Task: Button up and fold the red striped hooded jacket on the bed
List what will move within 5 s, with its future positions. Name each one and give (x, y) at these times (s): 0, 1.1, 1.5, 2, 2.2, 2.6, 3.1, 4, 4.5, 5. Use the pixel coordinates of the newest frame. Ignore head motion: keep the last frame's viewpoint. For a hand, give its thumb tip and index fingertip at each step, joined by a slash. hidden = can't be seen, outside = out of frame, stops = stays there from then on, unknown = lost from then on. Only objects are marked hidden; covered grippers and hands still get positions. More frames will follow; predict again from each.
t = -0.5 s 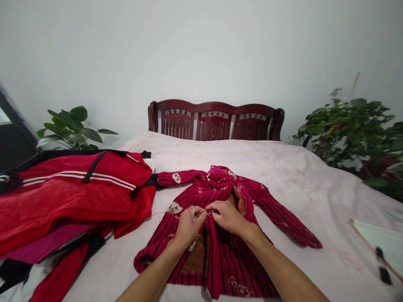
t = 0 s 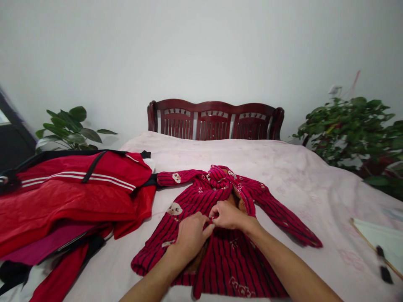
red striped hooded jacket: (213, 226) (214, 229) (217, 226) (217, 226) (218, 208) (226, 190) (236, 202) (217, 202) (208, 202) (211, 211)
left hand: (211, 224)/(209, 226) (202, 227)/(205, 230) (184, 239)/(187, 232) (178, 196)/(175, 204) unknown
right hand: (216, 222)/(211, 223) (213, 228)/(209, 227) (244, 210)/(238, 209) (267, 190)/(266, 188) (252, 182)/(258, 180) (279, 168)/(280, 173) (270, 220)/(263, 211) (211, 258)/(203, 243) (288, 220)/(291, 214) (293, 228)/(287, 237)

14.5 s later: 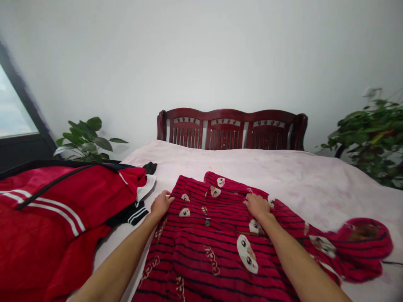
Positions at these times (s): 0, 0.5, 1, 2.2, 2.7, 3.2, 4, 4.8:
red striped hooded jacket: (230, 243) (229, 250) (224, 254) (223, 257) (233, 265) (227, 267) (221, 254) (228, 236)
left hand: (173, 196)/(170, 195) (173, 221)/(166, 225) (164, 223)/(162, 219) (165, 238)/(160, 218) (184, 282)/(191, 267) (188, 277)/(196, 264) (173, 284)/(180, 259) (315, 227)/(315, 212)
right hand: (245, 198)/(247, 199) (228, 219)/(227, 218) (221, 226)/(220, 226) (319, 276)/(300, 257) (328, 295)/(306, 265) outside (386, 234)/(392, 229) outside

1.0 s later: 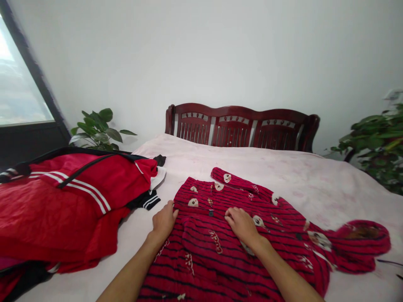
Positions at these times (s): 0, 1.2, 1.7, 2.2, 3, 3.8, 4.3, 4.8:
red striped hooded jacket: (230, 239) (227, 240) (236, 247) (233, 249) (226, 239) (235, 225) (231, 222) (238, 220)
left hand: (176, 209)/(173, 206) (177, 222)/(173, 205) (196, 257)/(201, 247) (200, 253)/(206, 245) (185, 259)/(190, 240) (317, 223)/(318, 210) (317, 209)/(310, 217) (317, 197)/(311, 209)
right hand: (227, 216)/(226, 216) (316, 264)/(299, 248) (322, 278)/(305, 254) outside/(262, 282) (385, 233)/(391, 230) outside (390, 228)/outside (311, 235)/(302, 213)

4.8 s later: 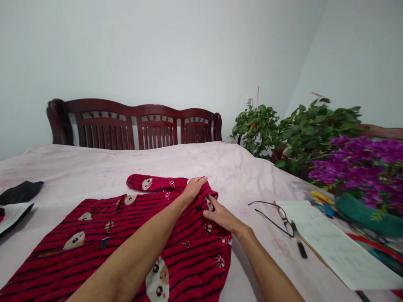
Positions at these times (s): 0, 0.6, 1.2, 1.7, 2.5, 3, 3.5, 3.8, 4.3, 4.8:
red striped hooded jacket: (135, 235) (135, 246) (151, 245) (146, 240) (137, 245) (142, 262) (118, 292) outside (138, 242) (123, 243)
left hand: (208, 176)/(207, 187) (199, 227)/(196, 209) (112, 228)/(116, 213) (112, 230)/(116, 215) (146, 168)/(150, 172) (90, 241)/(93, 226) unknown
right hand: (203, 212)/(201, 194) (216, 194)/(218, 183) (191, 188)/(188, 187) (184, 166)/(186, 164) (176, 203)/(162, 191) (153, 228)/(150, 214) (144, 281)/(143, 277) (200, 222)/(201, 206) (196, 183)/(197, 174) (167, 179)/(164, 169)

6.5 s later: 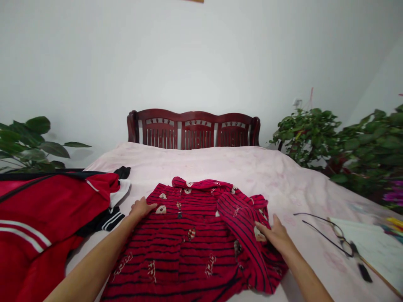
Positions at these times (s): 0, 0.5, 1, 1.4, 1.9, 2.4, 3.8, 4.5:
red striped hooded jacket: (195, 239) (193, 223) (200, 230) (209, 229) (209, 230) (209, 231) (205, 223) hidden
left hand: (160, 203)/(153, 202) (142, 218)/(144, 208) unknown
right hand: (256, 219)/(264, 211) (242, 177)/(241, 165) (237, 203)/(244, 199) (244, 208)/(243, 198) (222, 267)/(212, 238) (213, 272)/(203, 259) (208, 205)/(201, 195) (193, 199)/(193, 191)

